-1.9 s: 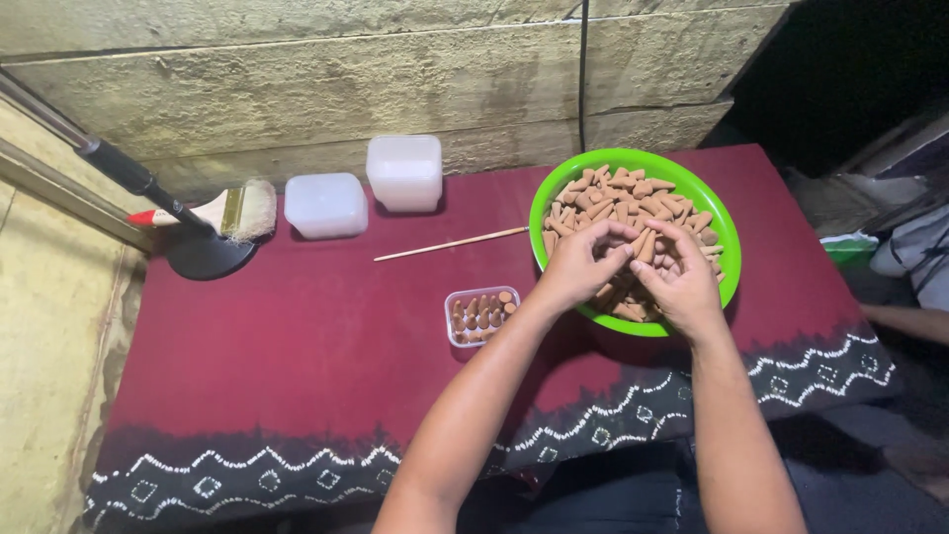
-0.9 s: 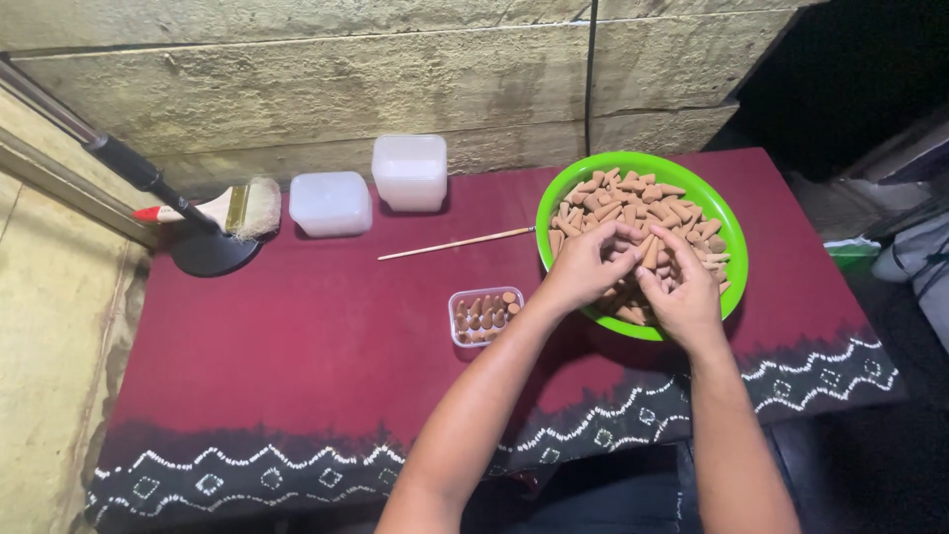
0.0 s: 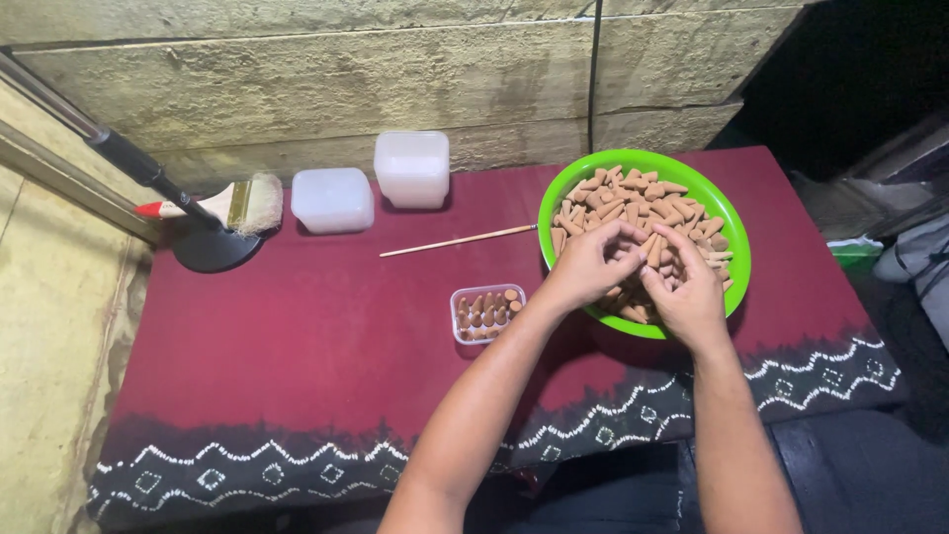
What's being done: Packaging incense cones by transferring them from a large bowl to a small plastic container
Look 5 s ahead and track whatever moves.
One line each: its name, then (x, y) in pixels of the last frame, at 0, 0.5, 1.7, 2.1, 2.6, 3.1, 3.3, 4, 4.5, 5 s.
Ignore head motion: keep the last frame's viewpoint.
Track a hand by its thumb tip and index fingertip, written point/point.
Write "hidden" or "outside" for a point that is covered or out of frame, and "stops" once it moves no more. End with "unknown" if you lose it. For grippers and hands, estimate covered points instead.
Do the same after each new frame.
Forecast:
brown incense cone: (647, 245) (647, 247) (647, 248) (648, 244) (648, 244) (652, 238) (654, 242) (559, 213) (431, 245) (427, 240)
left hand: (640, 256)/(644, 239) (631, 251)/(644, 240) (642, 251)/(648, 233) (647, 254)/(649, 230) (646, 254)/(649, 231) (652, 245)/(654, 225) (651, 251)/(656, 230) (554, 224)/(555, 208) (428, 250)/(427, 241) (421, 241)/(422, 227)
right hand: (648, 271)/(659, 226) (645, 269)/(660, 226) (649, 270)/(661, 226) (647, 269)/(660, 224) (649, 268)/(662, 223) (652, 259)/(665, 213) (655, 268)/(665, 226) (652, 270)/(664, 226) (651, 265)/(657, 228) (668, 263)/(665, 247)

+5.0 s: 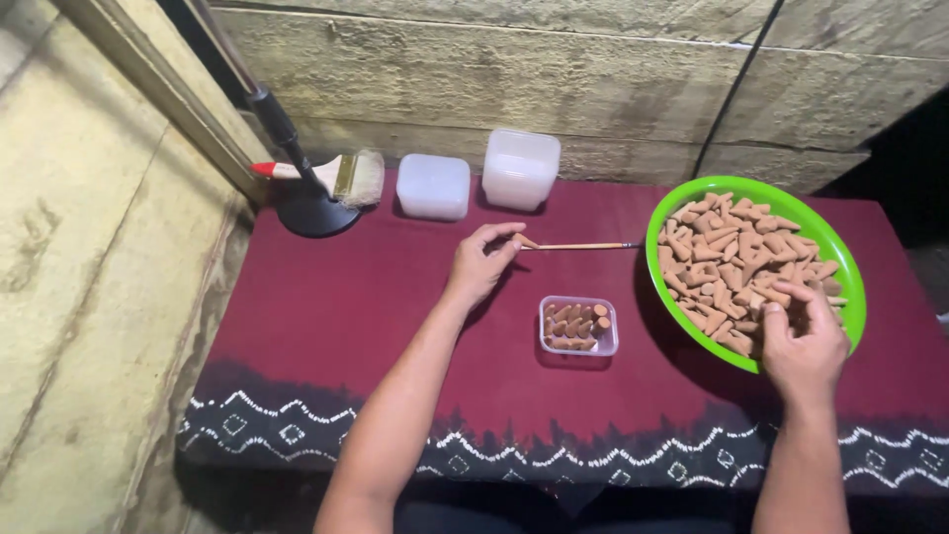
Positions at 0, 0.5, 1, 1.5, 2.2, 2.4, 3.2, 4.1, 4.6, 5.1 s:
brown incense cone: (776, 297) (774, 300) (609, 335) (608, 332) (770, 311) (823, 295) hidden hidden hidden hidden
brown incense cone: (525, 240) (528, 246) (533, 254) (537, 257) (522, 217) (551, 213) (674, 263) (748, 250) (753, 261) (707, 221)
left hand: (520, 240)/(522, 227) (521, 245)/(525, 234) (527, 252)/(532, 238) (531, 256)/(537, 240) (519, 229)/(510, 220) (552, 225)/(550, 208) (675, 276)/(675, 258) (743, 257)/(749, 251) (746, 264)/(756, 261) (703, 228)/(707, 222)
right hand: (776, 305)/(776, 288) (781, 310)/(787, 286) (618, 341)/(613, 323) (613, 343)/(611, 326) (775, 318)/(774, 296) (837, 308)/(837, 289) (739, 279)/(744, 270) (757, 283)/(779, 246) (749, 288)/(775, 250) (764, 230)/(772, 201)

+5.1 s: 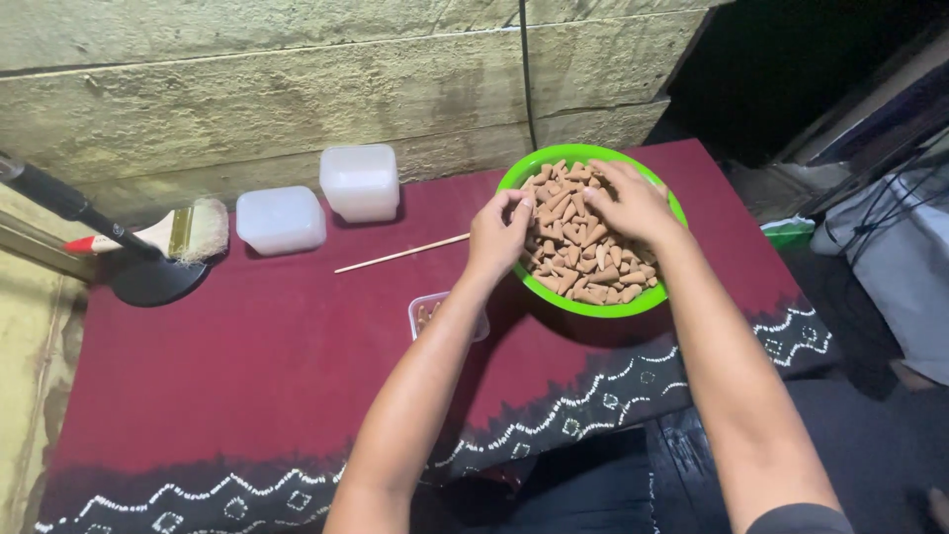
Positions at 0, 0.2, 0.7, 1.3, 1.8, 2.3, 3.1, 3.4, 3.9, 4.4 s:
brown incense cone: (531, 194) (528, 192) (525, 193) (566, 191) (564, 194) (564, 194) (560, 202) stops
tan incense cone: hidden hidden hidden (658, 233) (642, 214) (587, 197) (570, 207) stops
left hand: (528, 202)/(532, 195) (525, 202)/(528, 194) (522, 199)/(526, 195) (563, 205)/(561, 204) (561, 209)/(559, 205) (558, 201)/(559, 194) stops
right hand: (585, 190)/(589, 162) (568, 223)/(570, 194) (623, 262)/(604, 244) (670, 238)/(666, 226) (649, 225)/(649, 215) (588, 201)/(586, 182) (567, 225)/(575, 182) stops

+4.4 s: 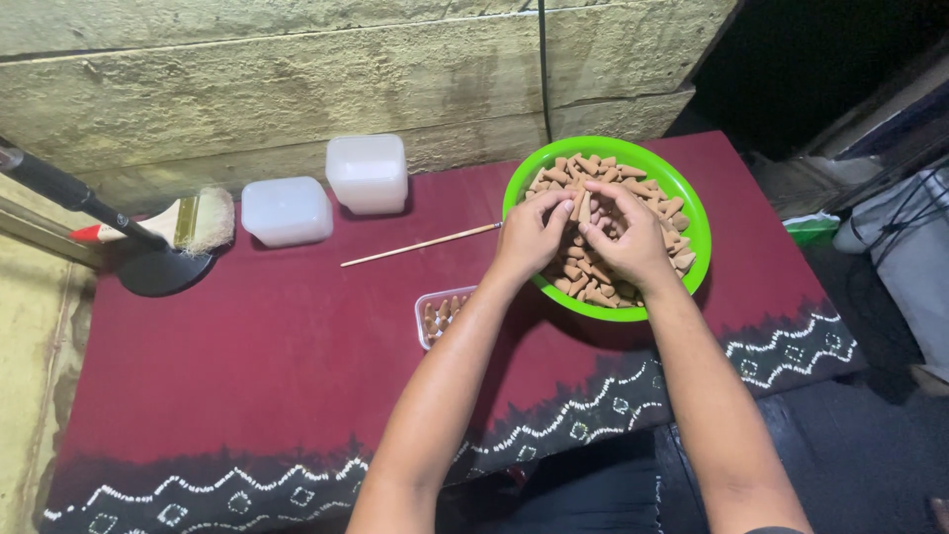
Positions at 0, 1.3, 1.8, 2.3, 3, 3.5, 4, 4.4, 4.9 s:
brown incense cone: (577, 200) (571, 194) (578, 197) (579, 199) (578, 204) (582, 202) (466, 197) (404, 268) hidden
tan incense cone: (586, 208) (589, 201) (588, 201) (590, 202) (590, 204) (591, 207) (625, 187) (609, 195) (591, 193)
left hand: (569, 201)/(581, 193) (563, 210)/(566, 190) (569, 212)/(572, 189) (570, 214)/(573, 192) (565, 208)/(579, 194) (578, 212)/(579, 191) (464, 201)/(468, 185) (398, 271)/(401, 256) (473, 330)/(482, 314)
right hand: (580, 224)/(588, 180) (584, 219)/(593, 176) (578, 218)/(589, 175) (578, 219)/(589, 176) (582, 222)/(594, 182) (583, 224)/(590, 186) (622, 198)/(623, 158) (613, 200)/(596, 175) (602, 195)/(593, 181)

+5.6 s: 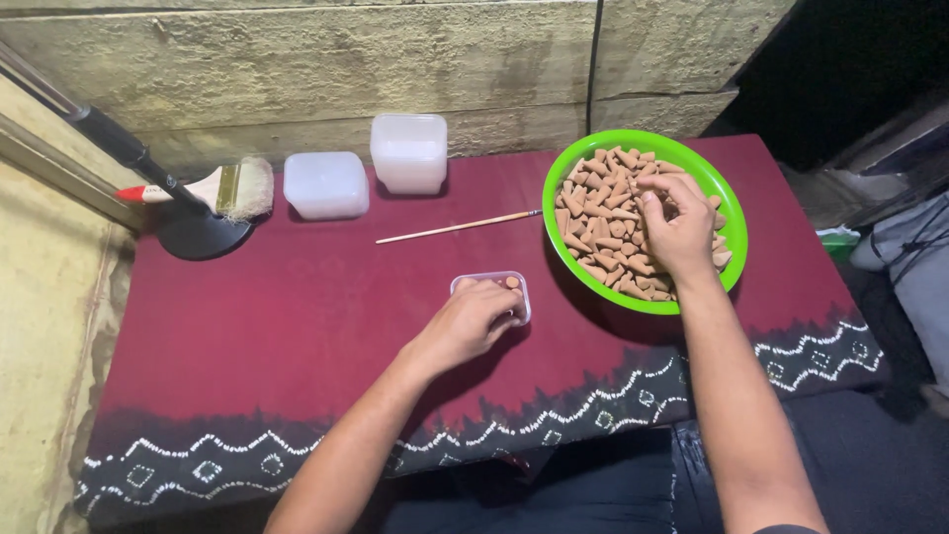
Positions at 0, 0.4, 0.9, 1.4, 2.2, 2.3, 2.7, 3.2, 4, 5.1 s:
tan incense cone: (635, 187) (635, 187) (635, 188) (638, 188) (521, 295) (522, 295) hidden hidden (522, 319) (522, 319)
left hand: (518, 325)/(520, 320) (516, 322)/(519, 315) (514, 322)/(522, 317) (517, 324)/(523, 317) (522, 331)/(526, 319) (521, 330)/(525, 318) (520, 331)/(525, 318) (518, 330)/(525, 317) (496, 298)/(501, 295) (462, 285)/(481, 276)
right hand: (646, 193)/(640, 178) (646, 193)/(640, 178) (648, 193)/(641, 178) (652, 191)/(640, 175) (539, 305)/(521, 295) (533, 303)/(518, 288) (529, 306)/(520, 297) (527, 308)/(522, 303) (540, 306)/(532, 304) (673, 254)/(692, 222)

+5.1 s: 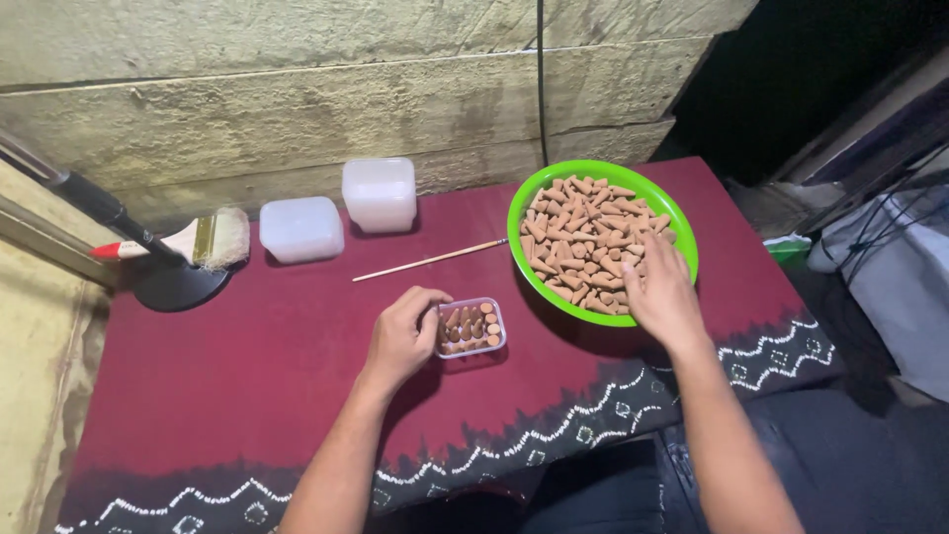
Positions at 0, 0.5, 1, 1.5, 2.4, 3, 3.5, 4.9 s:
left hand: (432, 311)/(450, 301) (435, 311)/(452, 304) (438, 314)/(452, 307) (440, 313)/(451, 303) (425, 303)/(437, 280) (435, 314)/(450, 301) stops
right hand: (624, 266)/(638, 236) (593, 234)/(585, 218) (590, 233)/(594, 229) (652, 224)/(657, 208) (666, 252)/(673, 225) (566, 235)/(556, 214) (616, 247)/(626, 214) (636, 219)/(616, 203)

